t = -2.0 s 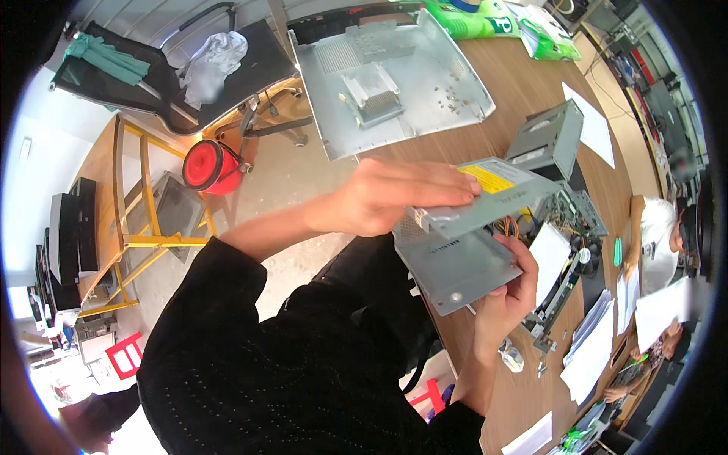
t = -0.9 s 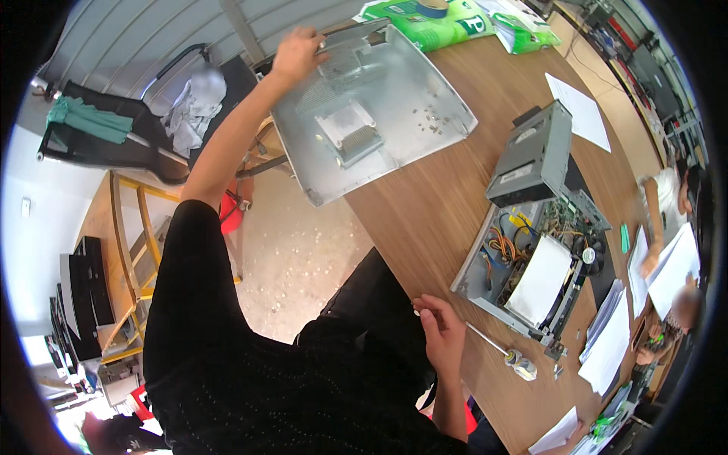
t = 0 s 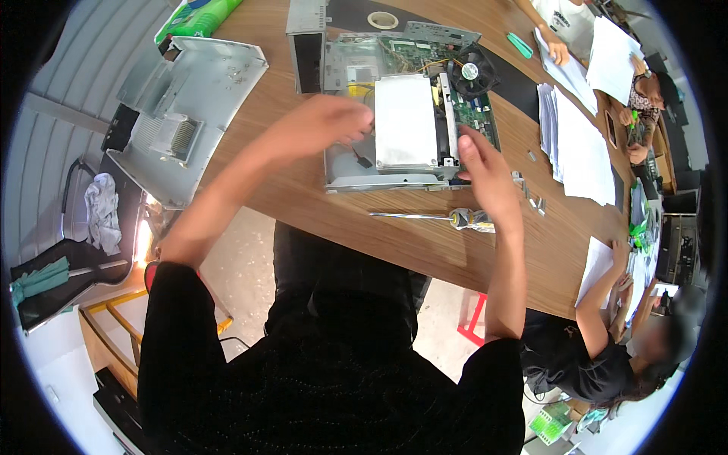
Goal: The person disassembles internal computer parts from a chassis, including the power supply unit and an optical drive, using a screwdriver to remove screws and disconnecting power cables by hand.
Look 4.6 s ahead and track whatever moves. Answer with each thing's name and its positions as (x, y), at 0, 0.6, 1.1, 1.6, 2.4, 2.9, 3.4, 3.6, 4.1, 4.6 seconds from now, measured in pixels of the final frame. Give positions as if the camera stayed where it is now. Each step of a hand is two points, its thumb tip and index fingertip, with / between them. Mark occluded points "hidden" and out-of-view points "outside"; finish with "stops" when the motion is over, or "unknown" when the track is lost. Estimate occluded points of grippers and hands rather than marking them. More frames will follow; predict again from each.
silver power supply unit: (407, 123) (430, 117) (399, 107) (370, 101) (409, 120) (427, 126) stops
screwdriver with plastic-wrapped yellow handle: (457, 218) (457, 218) (457, 218) (457, 218) (458, 219) (479, 231) (530, 113) (521, 106) (498, 89) (478, 75)
left hand: (368, 117)/(373, 119) (391, 99)/(387, 110) (369, 51)/(388, 79) (323, 68)/(347, 82) (370, 111)/(388, 122) (387, 153)/(387, 130) (399, 156)/(414, 140) (404, 161)/(414, 153) (407, 162)/(410, 155) (402, 165)/(404, 157)
right hand: (459, 139)/(464, 131) (475, 119)/(448, 122) (467, 108)/(430, 132) (414, 166)/(412, 146) (489, 216)/(501, 212) (518, 246)/(521, 230) (618, 72)/(582, 63) (595, 52)/(565, 47) (568, 41)/(544, 31) (565, 37)/(542, 18)

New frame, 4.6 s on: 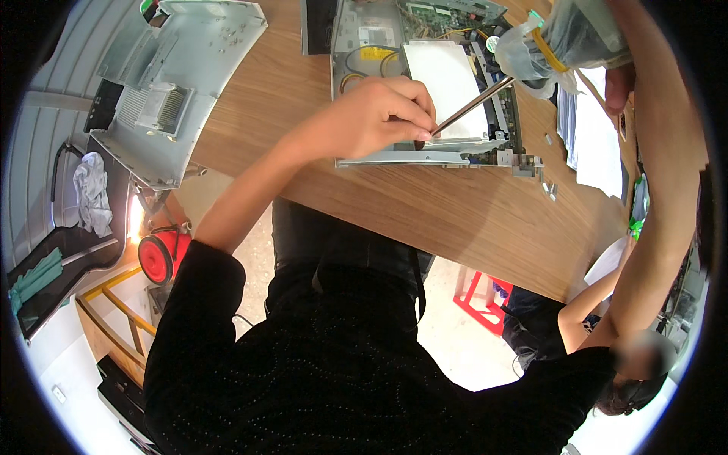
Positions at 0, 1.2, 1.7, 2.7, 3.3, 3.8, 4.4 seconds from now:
screwdriver with plastic-wrapped yellow handle: (530, 59) (392, 48) (378, 101) (309, 71) (318, 60) (397, 42) (427, 39)
left hand: (422, 140)/(424, 131) (435, 121)/(434, 116) (419, 114)/(424, 106) (415, 121)/(406, 112) (415, 130)/(407, 109) (411, 147)/(388, 130) (416, 149)/(393, 134)
right hand: (630, 48)/(601, 17) (409, 41)/outside (406, 14)/outside (362, 110)/(204, 124) (337, 112)/(321, 21) (343, 129)/(355, 47) (370, 130)/(391, 65)

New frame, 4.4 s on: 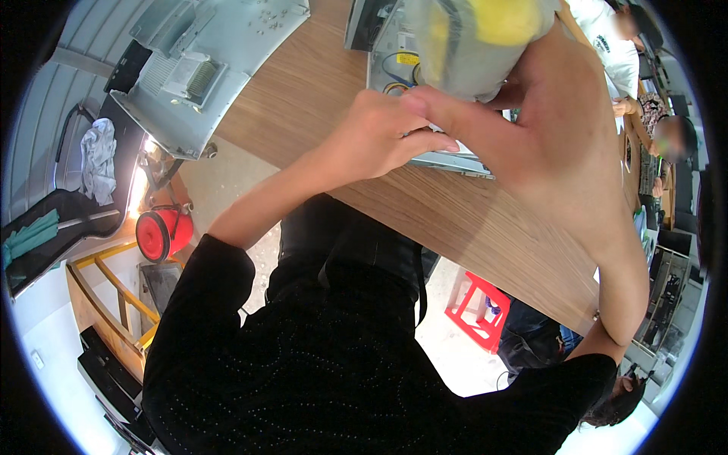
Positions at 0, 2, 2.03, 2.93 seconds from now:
screwdriver with plastic-wrapped yellow handle: (472, 51) hidden hidden (335, 59)
left hand: (447, 149)/(426, 133) (396, 153)/(400, 124) (393, 152)/(396, 122) (413, 153)/(427, 112)
right hand: (428, 118)/(449, 67) (522, 127)/(529, 30) (497, 123)/(500, 18) (346, 106)/(304, 21)

